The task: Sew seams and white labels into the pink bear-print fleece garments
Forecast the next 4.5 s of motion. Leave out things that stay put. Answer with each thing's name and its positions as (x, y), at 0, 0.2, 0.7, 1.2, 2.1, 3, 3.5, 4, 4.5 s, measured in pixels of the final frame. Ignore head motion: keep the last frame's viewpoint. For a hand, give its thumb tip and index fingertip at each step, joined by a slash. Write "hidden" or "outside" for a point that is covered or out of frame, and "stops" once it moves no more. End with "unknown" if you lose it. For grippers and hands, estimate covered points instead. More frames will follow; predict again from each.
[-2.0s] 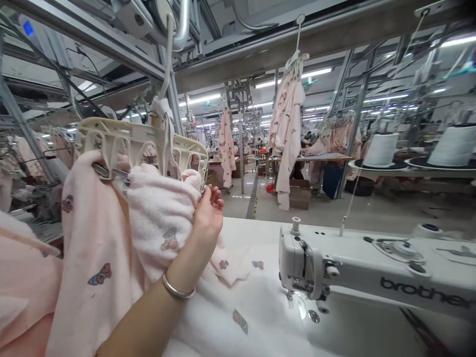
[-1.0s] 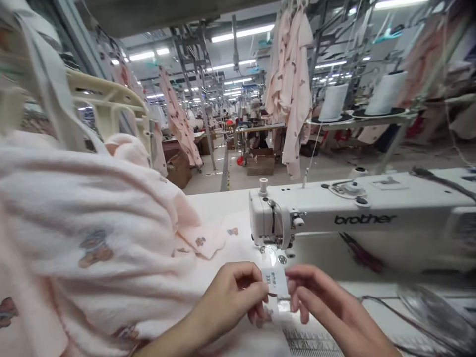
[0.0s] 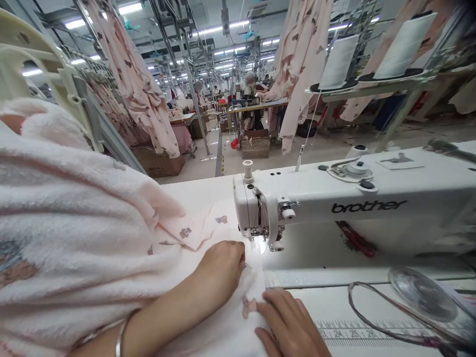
pink bear-print fleece garment: (149, 273) (152, 266) (159, 269) (160, 271) (162, 269) (160, 268) (160, 268) (165, 261) (164, 261)
small white printed label: (255, 281) (255, 277) (254, 270) (254, 269) (254, 271) (255, 273) (256, 272) (253, 253) (249, 249)
left hand: (238, 259)/(241, 266) (238, 257)/(239, 260) (254, 265)/(250, 269) (251, 265)/(250, 270) (251, 265)/(249, 269) (244, 307)/(260, 276) (244, 304)/(259, 278) (246, 286)/(255, 260) (244, 278)/(252, 255)
right hand: (266, 324)/(258, 314) (263, 313)/(264, 316) (266, 300)/(265, 276) (266, 300)/(261, 276) (266, 301)/(261, 276) (267, 302)/(261, 276) (280, 261)/(271, 258) (283, 261)/(262, 249) (281, 271)/(256, 252)

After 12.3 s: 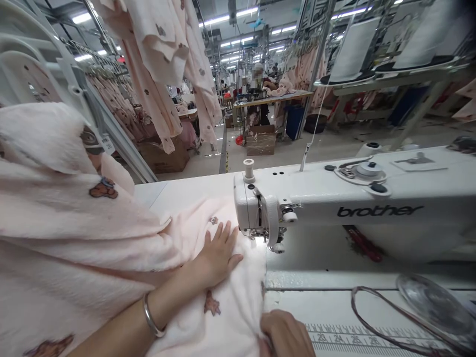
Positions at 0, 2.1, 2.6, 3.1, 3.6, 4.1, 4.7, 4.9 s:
pink bear-print fleece garment: (152, 268) (145, 276) (136, 279) (136, 279) (136, 279) (160, 265) (166, 269) (167, 269)
small white printed label: hidden hidden (103, 146) (247, 300) (251, 299) (249, 264) (254, 264) (255, 264)
left hand: (241, 255)/(237, 235) (230, 248)/(227, 225) (112, 145)/(109, 140) (254, 319)/(254, 340) (246, 289)/(237, 295) (250, 260)/(245, 265) (252, 260)/(249, 266) (252, 259)/(249, 266)

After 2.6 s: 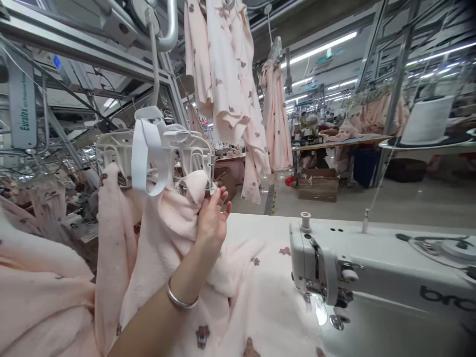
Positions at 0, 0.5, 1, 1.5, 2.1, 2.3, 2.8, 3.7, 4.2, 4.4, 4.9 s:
pink bear-print fleece garment: (205, 293) (205, 293) (205, 293) (215, 284) (218, 290) (219, 290) (220, 286) stops
small white printed label: (213, 188) (304, 344) (308, 345) (303, 322) (310, 327) stops
left hand: (218, 188)/(216, 185) outside (303, 329)/(293, 335) (305, 316)/(298, 321) (307, 320)/(303, 326) (307, 319)/(303, 327) (304, 320)/(303, 327) (295, 353)/(315, 337) (292, 350)/(318, 337) stops

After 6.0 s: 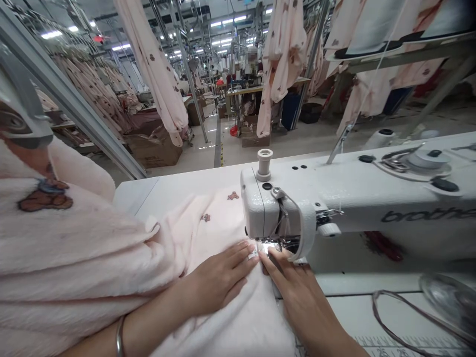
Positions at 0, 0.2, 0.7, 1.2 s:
left hand: (245, 281)/(262, 260) (245, 282)/(260, 260) (244, 278)/(259, 259) (243, 264)/(256, 247)

